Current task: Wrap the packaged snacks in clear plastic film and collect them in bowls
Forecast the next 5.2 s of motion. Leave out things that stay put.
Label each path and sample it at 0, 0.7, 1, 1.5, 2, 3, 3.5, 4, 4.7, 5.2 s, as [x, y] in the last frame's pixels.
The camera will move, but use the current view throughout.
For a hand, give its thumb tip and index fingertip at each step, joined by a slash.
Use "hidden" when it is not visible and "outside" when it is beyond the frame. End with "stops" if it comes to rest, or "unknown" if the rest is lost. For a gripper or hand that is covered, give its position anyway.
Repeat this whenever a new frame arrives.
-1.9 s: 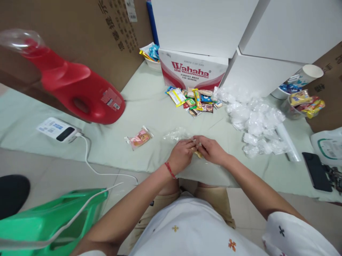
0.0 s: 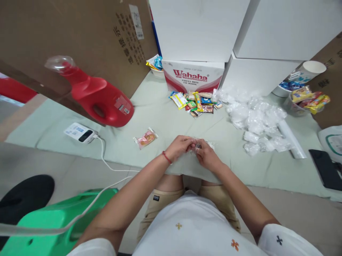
yellow snack packet: [194, 146] [200, 146] [204, 146] [204, 145] [203, 150] hidden hidden [322, 97] stops
clear plastic film sheet: [196, 146] [200, 145] [203, 146] [204, 144] [202, 150] hidden hidden [322, 97] stops
pink and orange biscuit packet: [146, 138] [146, 138] [146, 138] [146, 138] [146, 138] [146, 138] [147, 137] [183, 114] [202, 116] [202, 116]
left hand: [195, 141]/[195, 145] [198, 146]/[190, 139] [200, 147]/[203, 143] [196, 146]/[191, 143] [204, 151]/[200, 144] [183, 149]/[184, 145] [156, 144]/[150, 137] [180, 120]/[171, 109] [181, 162]/[183, 152] [181, 161]/[184, 152]
right hand: [196, 153]/[187, 151] [208, 148]/[208, 148] [206, 148]/[205, 150] [207, 148]/[204, 143] [210, 157]/[209, 148] unknown

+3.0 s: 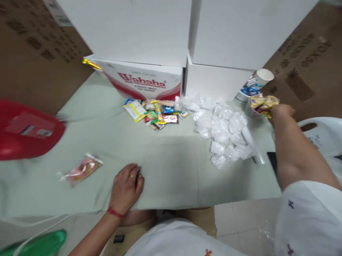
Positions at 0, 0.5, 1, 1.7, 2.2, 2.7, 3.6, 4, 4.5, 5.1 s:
pink and orange biscuit packet: [83, 170] [85, 169] [140, 130] [165, 130] stops
clear plastic film sheet: hidden hidden hidden hidden hidden [228, 115] [175, 175] [181, 172] [188, 153] [194, 183]
folded clear plastic film: hidden hidden hidden hidden hidden [228, 114] [179, 169] [184, 167] [221, 168] [221, 164]
left hand: [142, 175]/[143, 169] [99, 177]/[89, 169] [132, 141]/[118, 127] [138, 194]/[142, 179] [138, 193]/[144, 179] [137, 193]/[142, 180] [166, 177]/[168, 173] [177, 185]/[172, 176] [186, 162]/[181, 157] [190, 179]/[187, 178]

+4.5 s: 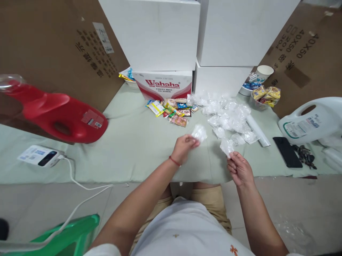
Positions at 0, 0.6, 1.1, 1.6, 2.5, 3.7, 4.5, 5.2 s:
clear plastic film sheet: [199, 133] [206, 154] [201, 152] [197, 155] [192, 163] [193, 165] [184, 161] [188, 155]
left hand: [198, 139]/[194, 137] [202, 149]/[199, 152] [198, 154]/[195, 156] [192, 160]/[188, 160] [181, 152]/[175, 152] [178, 161]/[174, 163] [158, 158]/[156, 159] [157, 163]/[155, 162]
right hand: [229, 153]/[231, 156] [212, 158]/[214, 160] [213, 154]/[212, 158] [200, 158]/[203, 161] [194, 158]/[195, 160] [204, 148]/[204, 145] [211, 151]/[213, 153] [220, 149]/[221, 148]

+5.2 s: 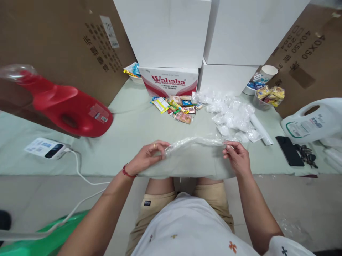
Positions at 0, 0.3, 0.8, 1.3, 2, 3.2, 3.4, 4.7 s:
clear plastic film sheet: [195, 151] [195, 149] [193, 152] [189, 153] [182, 150] [191, 155] [190, 156] [189, 152]
left hand: [165, 157]/[163, 156] [161, 150]/[159, 151] [202, 138]/[196, 144] [187, 138]/[185, 145] [158, 136]/[158, 144] [174, 161]/[172, 143] [168, 148]/[173, 145] [168, 143]/[168, 134]
right hand: [226, 146]/[226, 145] [219, 147]/[218, 146] [221, 155]/[220, 156] [228, 142]/[221, 147] [205, 141]/[206, 145] [211, 149]/[213, 146] [208, 146]/[207, 146] [209, 145]/[209, 139]

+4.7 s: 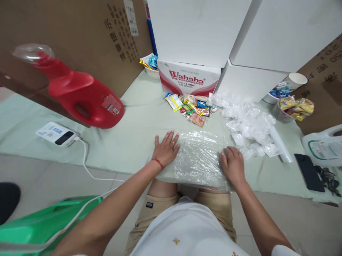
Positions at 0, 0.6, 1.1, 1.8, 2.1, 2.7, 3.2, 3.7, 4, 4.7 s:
pink and orange biscuit packet: [197, 120] [201, 119] [201, 155] stops
pale pink snack packet: [201, 99] [201, 99] [201, 99] [201, 99] [200, 97] [207, 123] [201, 154] stops
long yellow snack bar: [191, 107] [191, 107] [191, 107] [193, 112] [200, 117] stops
left hand: [178, 144]/[179, 134] [181, 146]/[180, 134] [181, 146]/[180, 134] [181, 146]/[180, 134] [181, 146]/[179, 134] [181, 145]/[179, 135] [181, 145]/[179, 134] [175, 151]/[174, 137] [181, 191]/[189, 187] [180, 167]/[181, 170]
right hand: [223, 153]/[222, 146] [204, 123]/[206, 119] [204, 160]/[200, 151] [199, 117]/[198, 115] [202, 102]/[204, 97] [211, 124]/[210, 121] [205, 166]/[204, 156] [218, 168]/[215, 159] [225, 191]/[223, 181] [230, 173]/[225, 172]

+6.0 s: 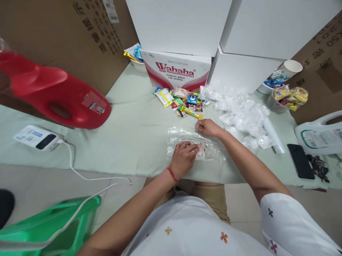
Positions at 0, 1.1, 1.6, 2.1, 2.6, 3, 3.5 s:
clear plastic film sheet: [197, 146] [193, 152] [191, 152] [193, 151] [198, 148] [200, 148] [203, 151]
pale pink snack packet: [199, 150] [193, 150] [193, 150] [192, 149] [198, 149] [200, 148] [203, 150]
left hand: [196, 153]/[201, 149] [180, 146]/[175, 133] [158, 156]/[161, 157] [177, 154]/[175, 155] [193, 147]/[198, 143] [196, 147]/[199, 143] [201, 151]/[194, 149]
right hand: [197, 130]/[197, 130] [203, 161]/[200, 168] [205, 160]/[201, 167] [206, 162]/[201, 168] [204, 153]/[198, 148] [203, 155]/[203, 143] [214, 153]/[215, 153]

